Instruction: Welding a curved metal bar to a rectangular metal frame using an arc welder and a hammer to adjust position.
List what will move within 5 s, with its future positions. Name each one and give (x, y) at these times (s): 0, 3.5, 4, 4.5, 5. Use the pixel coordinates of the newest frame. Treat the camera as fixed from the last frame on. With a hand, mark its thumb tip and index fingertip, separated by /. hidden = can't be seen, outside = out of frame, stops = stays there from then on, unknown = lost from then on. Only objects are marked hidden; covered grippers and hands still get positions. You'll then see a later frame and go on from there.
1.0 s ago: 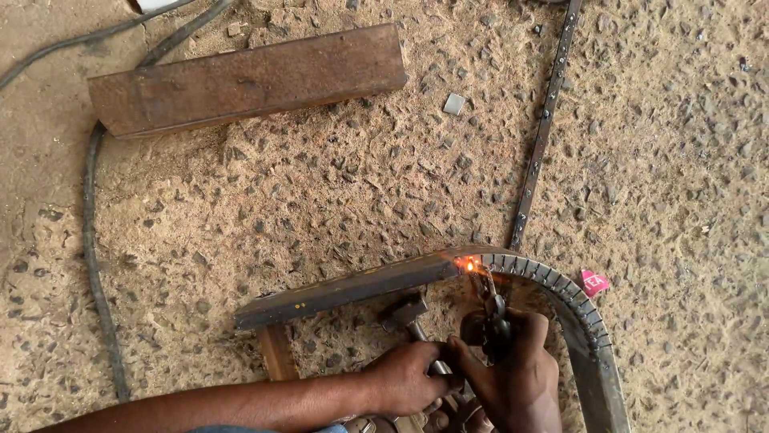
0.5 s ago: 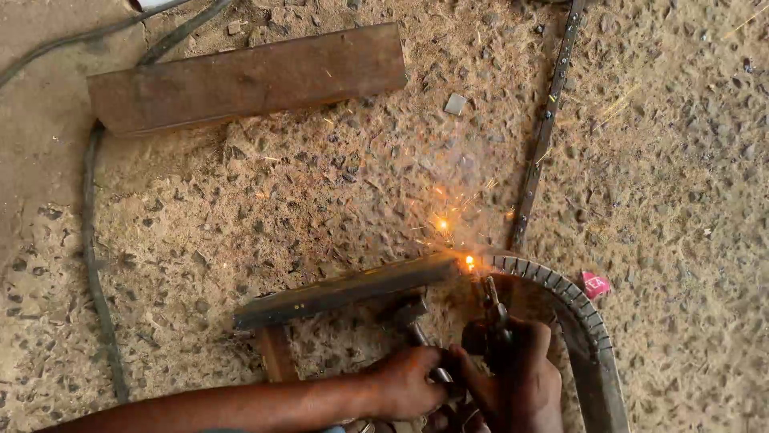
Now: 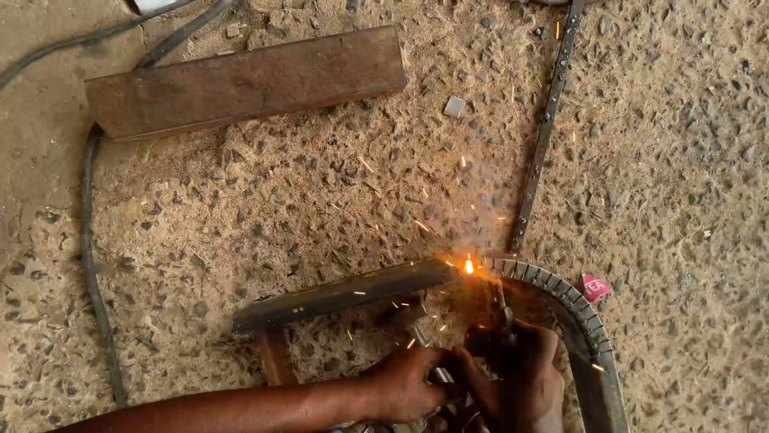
black electrode holder: (505, 337) (739, 363) (739, 363) (712, 390) (637, 323)
steel-handled hammer: (428, 354) outside stops
left hand: (458, 395)/(467, 383) outside unknown
right hand: (456, 357)/(507, 329) outside outside outside (645, 365)/(665, 381)

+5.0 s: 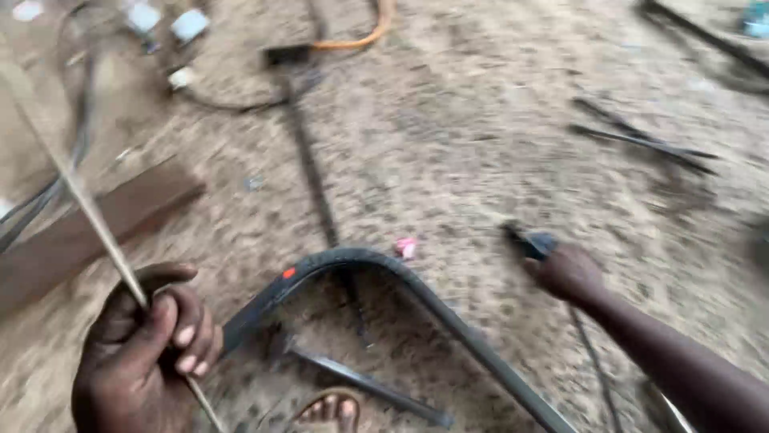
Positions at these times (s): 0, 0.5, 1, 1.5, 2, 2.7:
black electrode holder: (532, 245) (567, 247) (517, 269) (569, 290) (531, 298) (574, 313)
long thin welding rod: (114, 250) (336, 247) (587, 244) (403, 257) (383, 294) (402, 288)
left hand: (180, 290)/(208, 259) (378, 271)/(404, 262) (501, 373)/(531, 352) (328, 332)/(340, 305) (337, 335)/(338, 318) (298, 297)/(282, 283)
right hand: (529, 259)/(555, 265) (563, 266)/(547, 249) (523, 368)/(519, 292) (572, 358)/(591, 289) (531, 365)/(565, 330) (586, 399)/(574, 320)

